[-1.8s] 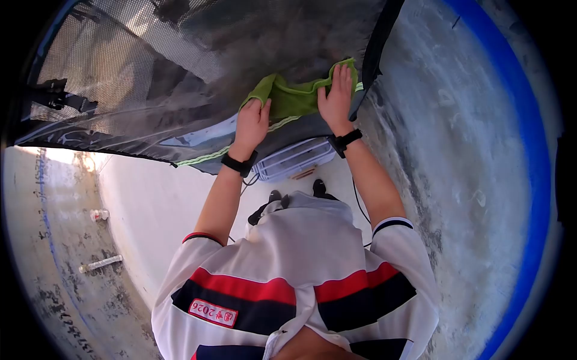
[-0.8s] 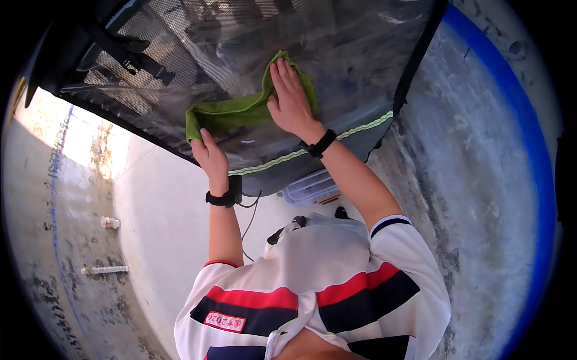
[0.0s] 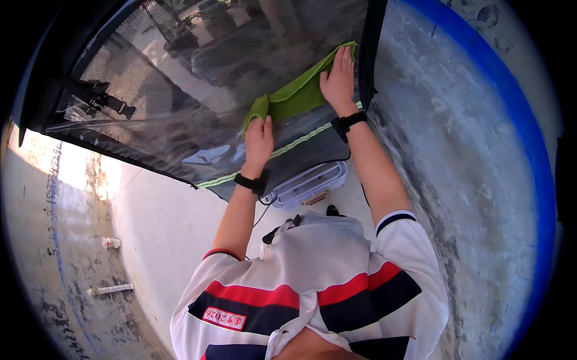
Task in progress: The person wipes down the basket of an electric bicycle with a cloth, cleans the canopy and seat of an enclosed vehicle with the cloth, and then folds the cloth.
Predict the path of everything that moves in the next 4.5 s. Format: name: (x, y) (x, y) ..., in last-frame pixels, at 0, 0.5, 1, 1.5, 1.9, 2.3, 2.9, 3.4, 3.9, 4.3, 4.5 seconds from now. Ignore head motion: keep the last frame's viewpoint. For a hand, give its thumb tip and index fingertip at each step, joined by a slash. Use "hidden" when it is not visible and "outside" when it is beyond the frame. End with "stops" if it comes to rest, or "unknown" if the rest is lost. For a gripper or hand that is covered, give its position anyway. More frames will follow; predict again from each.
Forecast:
green cloth: (298, 95) (228, 95) (185, 123) (201, 112) (256, 77) (289, 63) (173, 101) (142, 120) (166, 113) (213, 79) (244, 57)
left hand: (268, 117)/(265, 123) (199, 137)/(195, 130) (171, 156)/(171, 151) (189, 141)/(192, 144) (231, 117)/(232, 114) (248, 100)/(246, 87) (154, 144)/(148, 131) (154, 157)/(151, 143) (170, 146)/(168, 131) (185, 118)/(184, 103) (199, 98)/(201, 87)
right hand: (325, 70)/(343, 47) (250, 59)/(259, 30) (181, 113)/(161, 95) (205, 83)/(191, 58) (288, 38)/(295, 6) (323, 33)/(350, 8) (187, 63)/(183, 23) (133, 137)/(109, 128) (161, 82)/(148, 57) (232, 31)/outside (286, 13)/outside

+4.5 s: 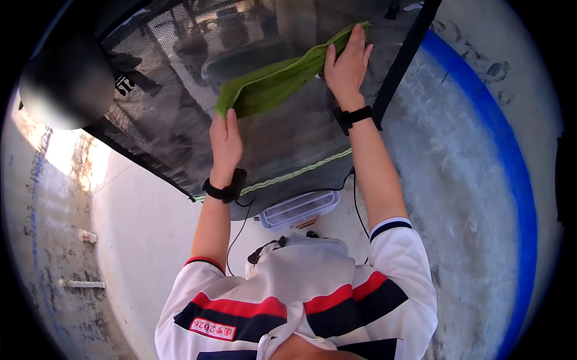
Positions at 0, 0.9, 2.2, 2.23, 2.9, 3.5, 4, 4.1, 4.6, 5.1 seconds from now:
green cloth: (284, 79) (276, 70) (283, 62) (290, 61) (374, 48) (364, 97) (351, 135) (350, 137) (333, 144) (283, 148)
left hand: (230, 110)/(232, 98) (193, 100)/(204, 89) (248, 103)/(248, 89) (255, 101)/(255, 87) (333, 86)/(333, 70) (338, 121)/(338, 112) (335, 151)/(336, 142) (336, 152)/(336, 146) (310, 160)/(310, 155) (251, 176)/(249, 174)
right hand: (329, 45)/(355, 25) (352, 30)/(357, 20) (309, 33)/outside (317, 32)/outside (400, 26)/(432, 19) (386, 74)/(399, 65) (370, 123)/(376, 116) (369, 130)/(373, 124) (352, 126)/(357, 109) (274, 160)/(267, 143)

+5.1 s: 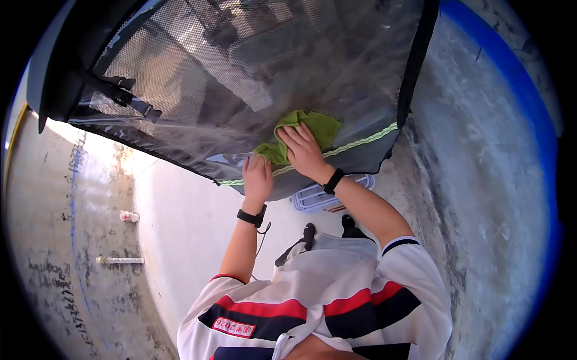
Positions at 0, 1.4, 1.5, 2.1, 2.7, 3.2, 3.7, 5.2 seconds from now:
green cloth: (299, 133) (288, 117) (271, 120) (164, 140) (154, 121) (167, 127) (201, 153) (275, 163)
left hand: (268, 162)/(267, 160) (224, 146)/(239, 144) (210, 152)/(225, 148) (145, 160)/(143, 151) (182, 151)/(170, 136) (190, 160)/(181, 147) (211, 177)/(198, 168) (263, 174)/(251, 159)
right hand: (289, 147)/(280, 130) (305, 88)/(322, 64) (289, 89)/(299, 63) (163, 113)/(154, 84) (143, 138)/(131, 111) (161, 145)/(151, 122) (204, 165)/(192, 147) (288, 167)/(275, 150)

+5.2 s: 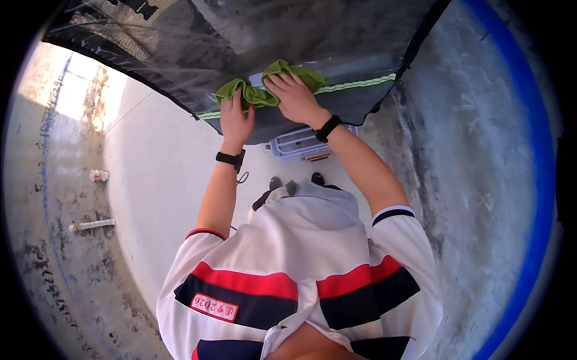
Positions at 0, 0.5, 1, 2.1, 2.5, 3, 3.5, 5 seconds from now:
green cloth: (266, 92) (267, 96) (298, 89) (235, 97) (215, 94) (238, 77) (219, 66) (384, 48)
left hand: (250, 105)/(240, 86) (247, 109)/(230, 92) (276, 101)/(265, 79) (217, 114)/(204, 99) (211, 114)/(200, 100) (221, 102)/(212, 80) (228, 101)/(223, 85) (348, 68)/(346, 40)
right hand: (280, 98)/(268, 78) (286, 98)/(279, 78) (322, 83)/(332, 61) (240, 105)/(237, 84) (221, 102)/(210, 80) (254, 44)/(268, 17) (201, 74)/(189, 55) (409, 30)/(435, 23)

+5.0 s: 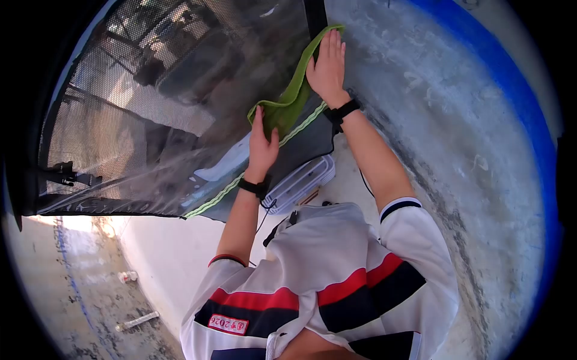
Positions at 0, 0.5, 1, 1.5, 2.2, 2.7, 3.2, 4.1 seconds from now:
green cloth: (294, 92) (295, 99) (298, 115) (262, 144) (208, 197) (224, 187) (224, 177) (180, 197)
left hand: (274, 129)/(258, 106) (281, 121)/(276, 104) (280, 133)/(273, 119) (238, 165)/(225, 149) (179, 214)/(177, 211) (191, 197)/(189, 192) (202, 197)/(191, 188) (169, 203)/(150, 196)
right hand: (309, 56)/(328, 31) (315, 65)/(325, 47) (320, 91)/(328, 76) (287, 114)/(287, 100) (217, 187)/(202, 182) (240, 166)/(233, 145) (233, 165)/(230, 140) (188, 195)/(180, 173)

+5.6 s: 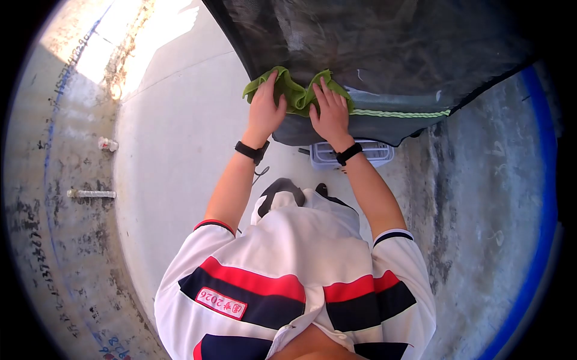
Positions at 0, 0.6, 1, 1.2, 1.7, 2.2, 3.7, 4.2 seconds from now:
green cloth: (298, 94) (300, 65) (280, 33) (269, 27) (286, 21) (289, 34) (290, 90) (342, 94)
left hand: (282, 97)/(275, 71) (252, 84)/(232, 60) (259, 56)/(231, 32) (262, 59)/(247, 39) (262, 56)/(236, 35) (252, 56)/(217, 33) (274, 104)/(256, 78) (309, 99)/(305, 71)
right hand: (314, 105)/(316, 84) (340, 60)/(364, 43) (279, 18)/outside (260, 19)/outside outside (337, 10)/(379, 7) (307, 88)/(318, 64) (383, 94)/(403, 92)

